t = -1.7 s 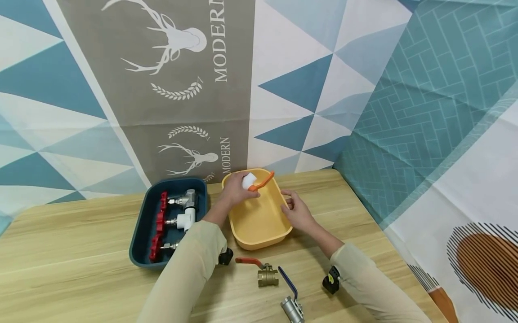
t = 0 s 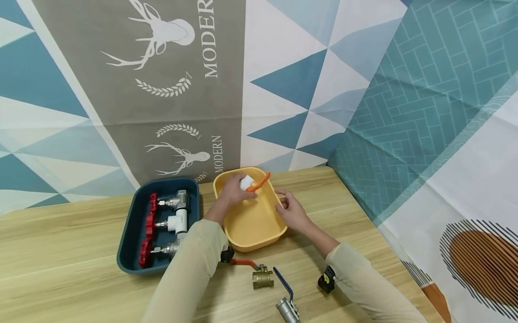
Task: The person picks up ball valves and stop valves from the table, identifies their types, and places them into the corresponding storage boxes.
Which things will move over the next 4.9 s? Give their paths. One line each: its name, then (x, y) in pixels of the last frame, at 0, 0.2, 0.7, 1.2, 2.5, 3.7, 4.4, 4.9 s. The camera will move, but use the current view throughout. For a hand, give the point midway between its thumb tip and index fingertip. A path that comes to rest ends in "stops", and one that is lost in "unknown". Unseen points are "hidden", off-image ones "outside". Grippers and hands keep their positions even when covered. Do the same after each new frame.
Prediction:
left hand: (246, 186) (246, 187) (246, 186) (246, 185) (241, 180) (237, 175) (234, 181) (230, 186)

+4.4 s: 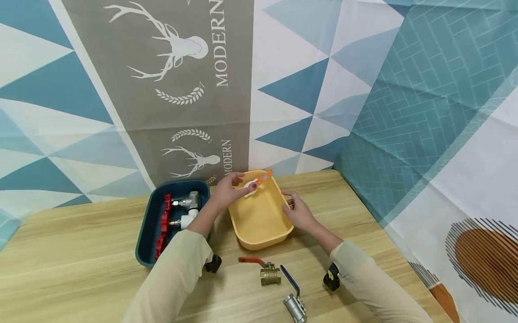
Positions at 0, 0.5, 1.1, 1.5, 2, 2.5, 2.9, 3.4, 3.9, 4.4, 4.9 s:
left hand: (242, 182) (239, 186) (234, 192) (237, 202) (237, 215) (241, 234) (250, 251) (259, 267) (265, 271) (266, 273) (267, 279)

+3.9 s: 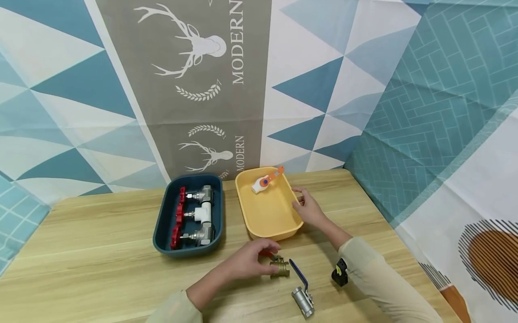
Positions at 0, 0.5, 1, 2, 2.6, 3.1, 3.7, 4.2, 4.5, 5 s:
brass ball valve with red handle: (279, 266) (279, 266) (279, 266) (279, 266) (277, 259) (276, 248) (272, 234) (273, 227) (273, 221) (274, 216)
left hand: (275, 263) (276, 266) (277, 272) (277, 271) (277, 265) (275, 252) (271, 238) (270, 230) (271, 224) (271, 219)

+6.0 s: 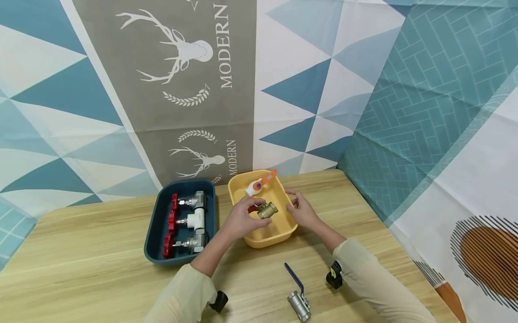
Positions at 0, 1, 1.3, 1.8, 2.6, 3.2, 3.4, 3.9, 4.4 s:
brass ball valve with red handle: (266, 210) (269, 205) (268, 203) (269, 201) stops
left hand: (264, 214) (267, 207) (265, 206) (266, 203) stops

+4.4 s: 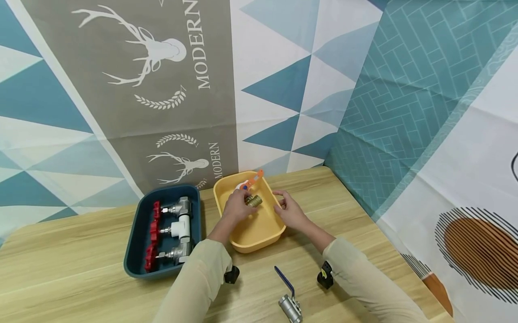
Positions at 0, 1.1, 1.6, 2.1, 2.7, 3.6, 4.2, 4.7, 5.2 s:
left hand: (250, 204) (250, 207) (250, 208) (250, 208) (250, 209) (256, 207) (261, 214) (268, 227) (281, 261)

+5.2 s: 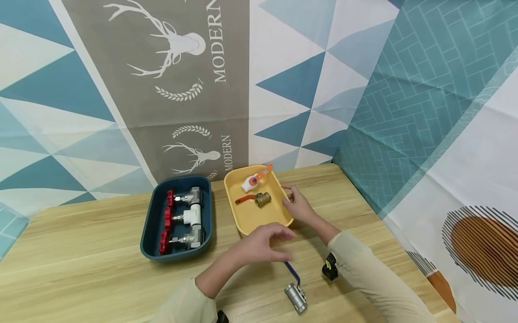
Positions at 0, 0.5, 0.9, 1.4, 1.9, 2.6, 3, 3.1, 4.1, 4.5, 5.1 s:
steel ball valve with blue handle: (296, 297) (296, 297) (296, 297) (298, 298) (298, 294) (298, 295) (298, 285) (298, 280) (294, 250) (293, 239) (285, 219)
left hand: (290, 250) (295, 272) (299, 280) (302, 295) (299, 300) (293, 300) (296, 290) (296, 284) (292, 253) (291, 242) (283, 221)

